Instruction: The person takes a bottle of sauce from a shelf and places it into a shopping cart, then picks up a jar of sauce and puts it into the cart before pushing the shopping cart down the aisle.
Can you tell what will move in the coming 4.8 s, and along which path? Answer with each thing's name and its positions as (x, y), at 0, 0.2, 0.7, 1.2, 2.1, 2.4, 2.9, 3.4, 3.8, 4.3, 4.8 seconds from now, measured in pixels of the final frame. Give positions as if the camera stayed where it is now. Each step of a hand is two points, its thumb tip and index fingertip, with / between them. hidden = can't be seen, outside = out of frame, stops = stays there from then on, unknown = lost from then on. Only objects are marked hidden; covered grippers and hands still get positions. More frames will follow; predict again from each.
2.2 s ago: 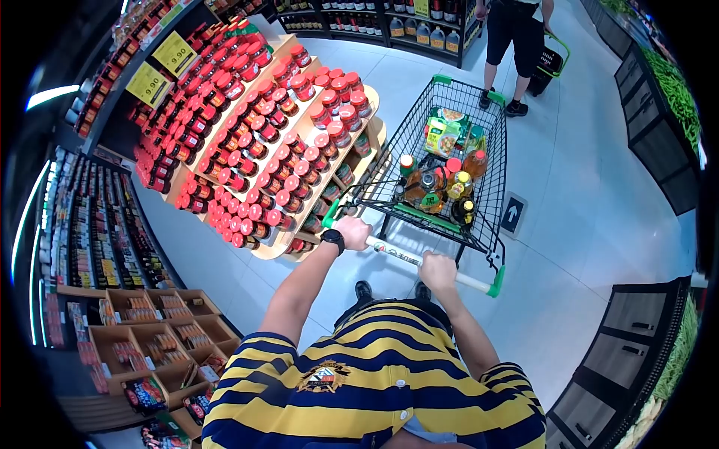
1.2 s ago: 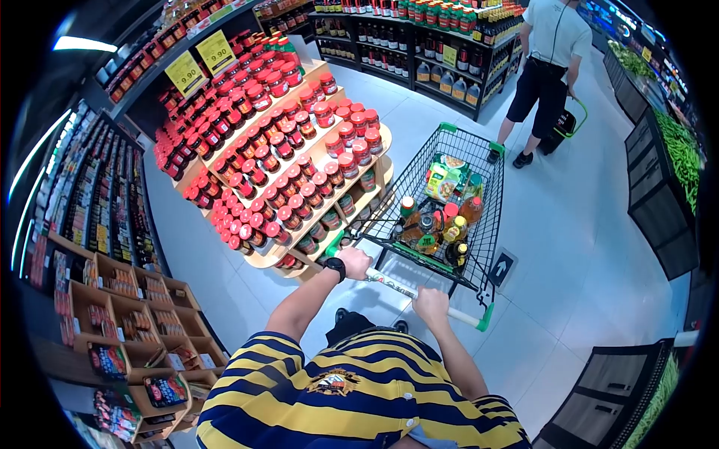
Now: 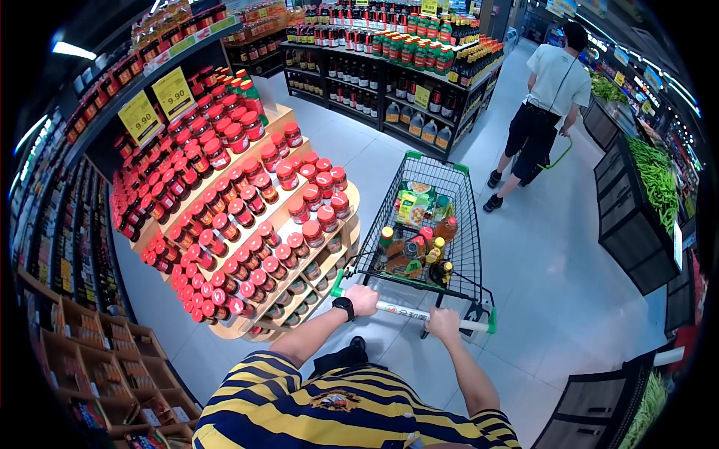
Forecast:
black wire shopping cart with green trim: (421, 236) (422, 219) (435, 190) (457, 176) (453, 141) (446, 130) (441, 122) (443, 112) (446, 105) (438, 100) (411, 92)
left hand: (372, 308)/(369, 303) (381, 291)/(377, 287) (405, 257)/(400, 255) (439, 241)/(432, 240) (466, 206)/(457, 208) (465, 191)/(457, 192) (464, 176)/(456, 179) (470, 161)/(463, 166) (470, 151)/(464, 155) (467, 142)/(462, 146) (450, 129)/(445, 134)
right hand: (428, 321)/(433, 318) (436, 302)/(440, 299) (455, 262)/(460, 259) (479, 237)/(482, 234) (485, 188)/(486, 189) (482, 178)/(483, 178) (480, 164)/(481, 162) (481, 147)/(481, 147) (481, 133)/(481, 134) (475, 124)/(475, 124) (455, 115)/(457, 114)

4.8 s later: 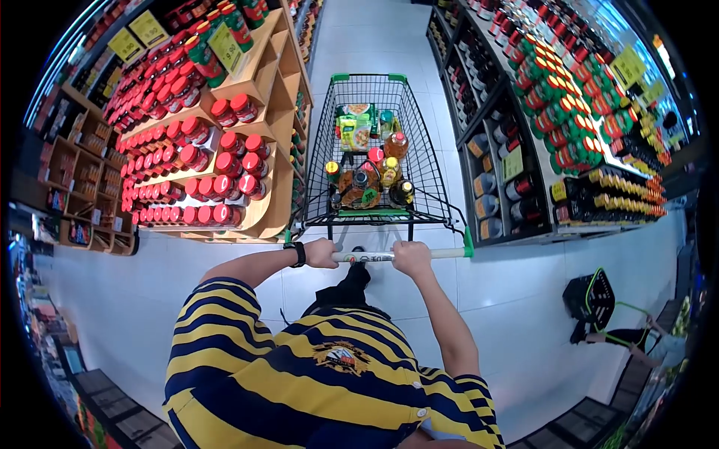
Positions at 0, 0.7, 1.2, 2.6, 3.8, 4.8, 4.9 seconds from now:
black wire shopping cart with green trim: (371, 157) (360, 108) (365, 90) (352, 52) (339, 34) (358, 24) (359, 22)
left hand: (334, 266)/(329, 261) (341, 203)/(337, 197) (351, 175)/(348, 173) (330, 105)/(327, 107) (335, 68)/(326, 70) (341, 54)/(336, 55) (343, 52)/(338, 53)
right hand: (393, 252)/(398, 254) (395, 183)/(401, 185) (402, 155)/(409, 143) (401, 93)/(411, 92) (388, 55)/(398, 54) (393, 39)/(401, 38) (394, 38)/(402, 37)

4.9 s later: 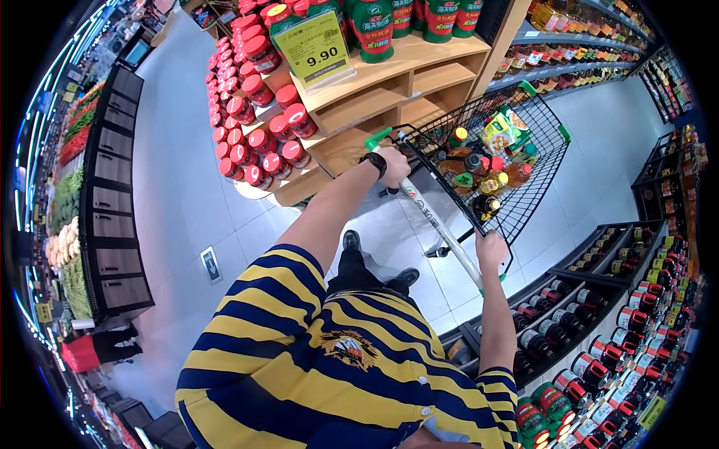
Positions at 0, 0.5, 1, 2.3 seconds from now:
black wire shopping cart with green trim: (475, 172) (479, 164) (478, 160) (496, 153)
left hand: (395, 183)/(393, 177) (397, 173)/(397, 169) (405, 171)/(404, 165) (420, 154)/(421, 149)
right hand: (477, 230)/(487, 239) (478, 224)/(489, 234) (482, 224)/(492, 234) (494, 211)/(503, 221)

